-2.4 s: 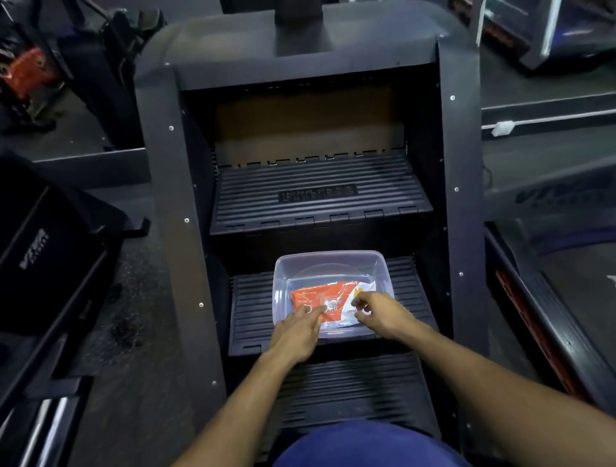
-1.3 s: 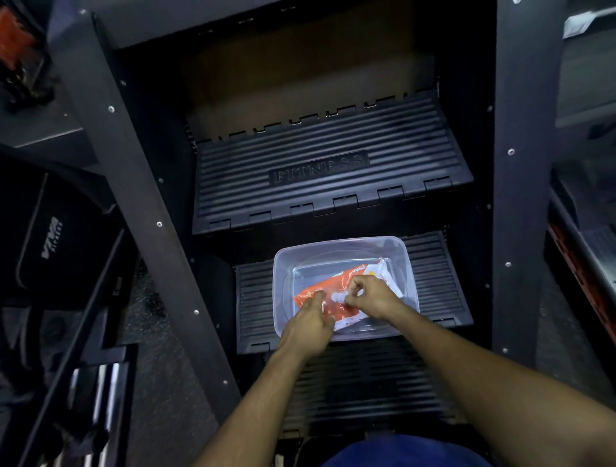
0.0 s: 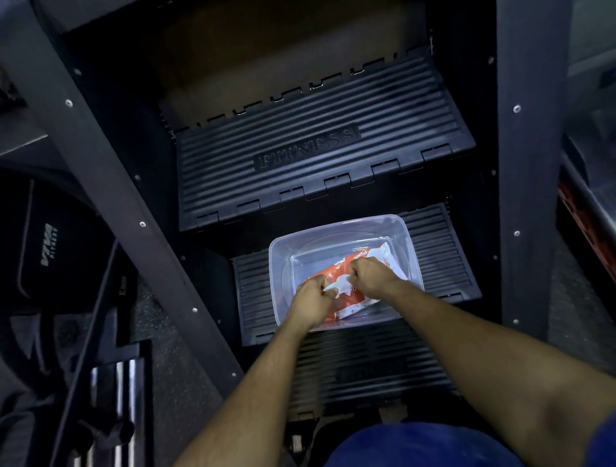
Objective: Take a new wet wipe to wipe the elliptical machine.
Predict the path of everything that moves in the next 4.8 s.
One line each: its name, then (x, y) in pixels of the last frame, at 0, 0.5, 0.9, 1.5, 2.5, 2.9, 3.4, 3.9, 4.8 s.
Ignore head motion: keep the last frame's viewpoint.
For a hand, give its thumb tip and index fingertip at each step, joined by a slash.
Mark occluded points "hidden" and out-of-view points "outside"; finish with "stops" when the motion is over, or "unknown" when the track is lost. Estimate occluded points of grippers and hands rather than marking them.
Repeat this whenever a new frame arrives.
orange and white wet wipe pack: (354, 282) (353, 283) (353, 284) (355, 287) (354, 292) stops
white wet wipe: (341, 285) (341, 288) (339, 291) (347, 274) (354, 268) (355, 266) (354, 272) (354, 278) (349, 283)
left hand: (334, 289)/(331, 295) (331, 293)/(327, 302) (339, 296)/(333, 303) (333, 295)/(337, 291) (353, 293)/(347, 287) (356, 291)/(354, 288) (346, 287)/(345, 291) (340, 288)/(335, 294) (332, 283)/(343, 268)
right hand: (351, 275)/(356, 280) (349, 295)/(348, 283) (341, 296)/(353, 296) (346, 285)/(356, 275) (347, 284)/(356, 289) (357, 286)/(359, 281) (362, 278)/(365, 279) (366, 280)/(370, 276) (350, 299)/(349, 274)

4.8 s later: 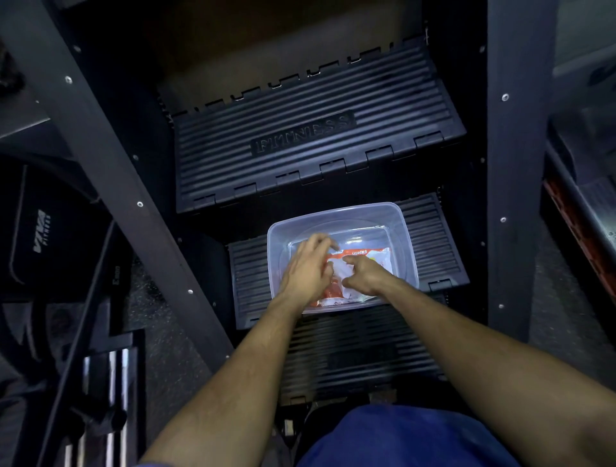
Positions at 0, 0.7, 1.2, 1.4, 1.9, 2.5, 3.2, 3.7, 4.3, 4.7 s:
orange and white wet wipe pack: (344, 277) (339, 276) (337, 278) (336, 277) (337, 278) (340, 280) (326, 286) stops
white wet wipe: (342, 268) (344, 279) (344, 277) (354, 271) (380, 261) (394, 249) (397, 271) (378, 361) outside outside
left hand: (326, 266)/(337, 252) (329, 287)/(334, 277) (331, 287)/(328, 276) (338, 287)/(324, 279) (339, 278)/(323, 278) (340, 273)/(344, 247) (359, 260)/(368, 268) (366, 392)/(347, 335) outside outside
right hand: (343, 283)/(342, 259) (358, 284)/(362, 284) (362, 274)/(360, 278) (367, 255)/(359, 262) (382, 232)/(380, 240) (397, 226)/(396, 235) (441, 258)/(430, 267) (410, 371)/(405, 324) outside outside

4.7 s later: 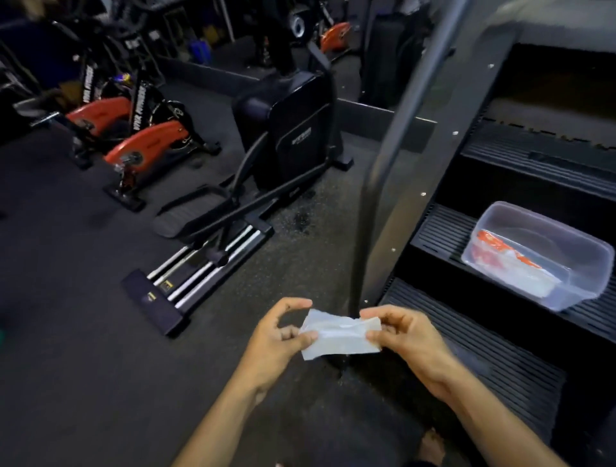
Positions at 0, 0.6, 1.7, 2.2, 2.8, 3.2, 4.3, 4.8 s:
white wet wipe: (340, 335) (223, 284) (195, 108) (200, 45) outside outside outside outside
left hand: (310, 338)/(310, 313) (192, 279)/(197, 277) (196, 108)/(200, 92) (179, 17)/(182, 3) outside outside outside outside
right hand: (361, 340)/(355, 322) (248, 261)/(243, 264) (191, 119)/(195, 96) (209, 40)/(197, 32) outside outside outside outside

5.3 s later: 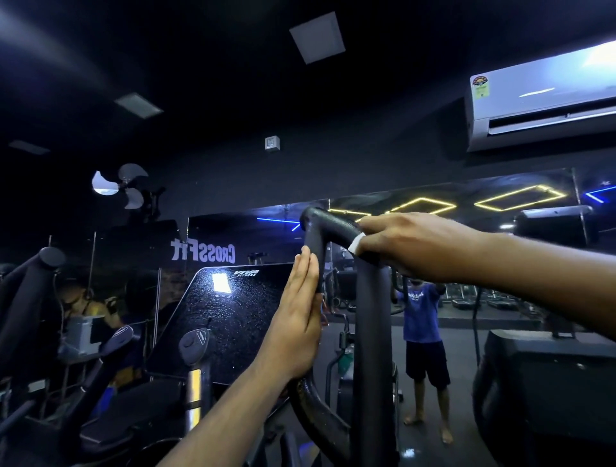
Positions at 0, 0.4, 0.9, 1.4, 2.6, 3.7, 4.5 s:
white wet wipe: (356, 244) (307, 212) (367, 271) (361, 253) (359, 314) (349, 445) outside
left hand: (317, 294)/(312, 254) (317, 293)/(312, 254) (316, 293)/(312, 255) (317, 292)/(310, 255) (317, 299)/(307, 259) (314, 314)/(304, 273) (313, 317)/(302, 275)
right hand: (375, 257)/(366, 259) (320, 205)/(313, 210) (380, 269)/(362, 268) (374, 266)/(353, 252) (369, 331)/(352, 319) (372, 462)/(349, 440) outside

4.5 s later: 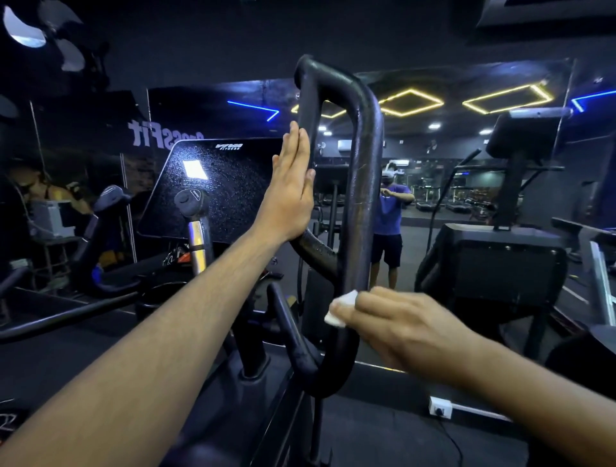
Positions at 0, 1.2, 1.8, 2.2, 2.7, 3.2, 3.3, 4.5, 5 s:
white wet wipe: (341, 309) (301, 85) (295, 115) (294, 113) (307, 251) (283, 161) (295, 106) (348, 351) outside
left hand: (308, 170)/(299, 130) (303, 212)/(287, 173) (287, 223)/(276, 184) (234, 235)/(225, 205) (213, 232)/(195, 200) (208, 235)/(189, 204) (208, 235)/(190, 204) (213, 256)/(198, 221) outside/(284, 437)
right hand: (364, 313)/(339, 291) (314, 85)/(317, 90) (314, 116)/(310, 119) (308, 119)/(300, 119) (318, 249)/(298, 261) (297, 149)/(291, 153) (308, 106)/(307, 107) (366, 362)/(336, 351) outside

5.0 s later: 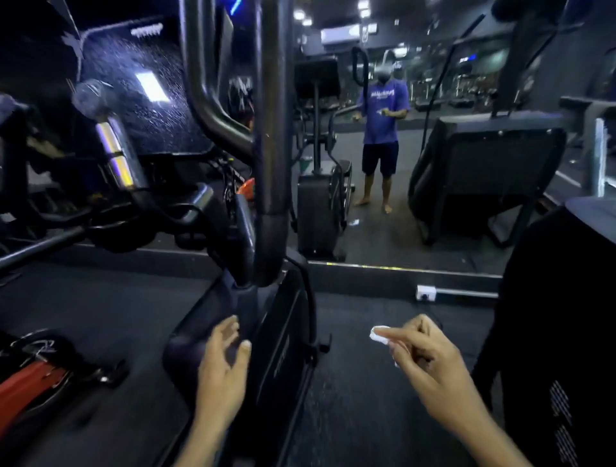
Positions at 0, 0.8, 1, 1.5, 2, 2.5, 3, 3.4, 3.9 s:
white wet wipe: (381, 335) (400, 342) (390, 314) (335, 273) (316, 200) (283, 31) outside outside outside
left hand: (249, 347)/(246, 324) (344, 353)/(337, 337) (347, 322)/(339, 308) (293, 299)/(279, 291) (358, 175)/(335, 156) (308, 13)/outside (287, 4)/outside (283, 23)/outside (282, 28)/outside
right hand: (394, 348)/(380, 337) (407, 339)/(398, 334) (393, 309)/(387, 308) (335, 270)/(332, 270) (309, 204)/(317, 193) (284, 28)/(282, 19) outside outside outside

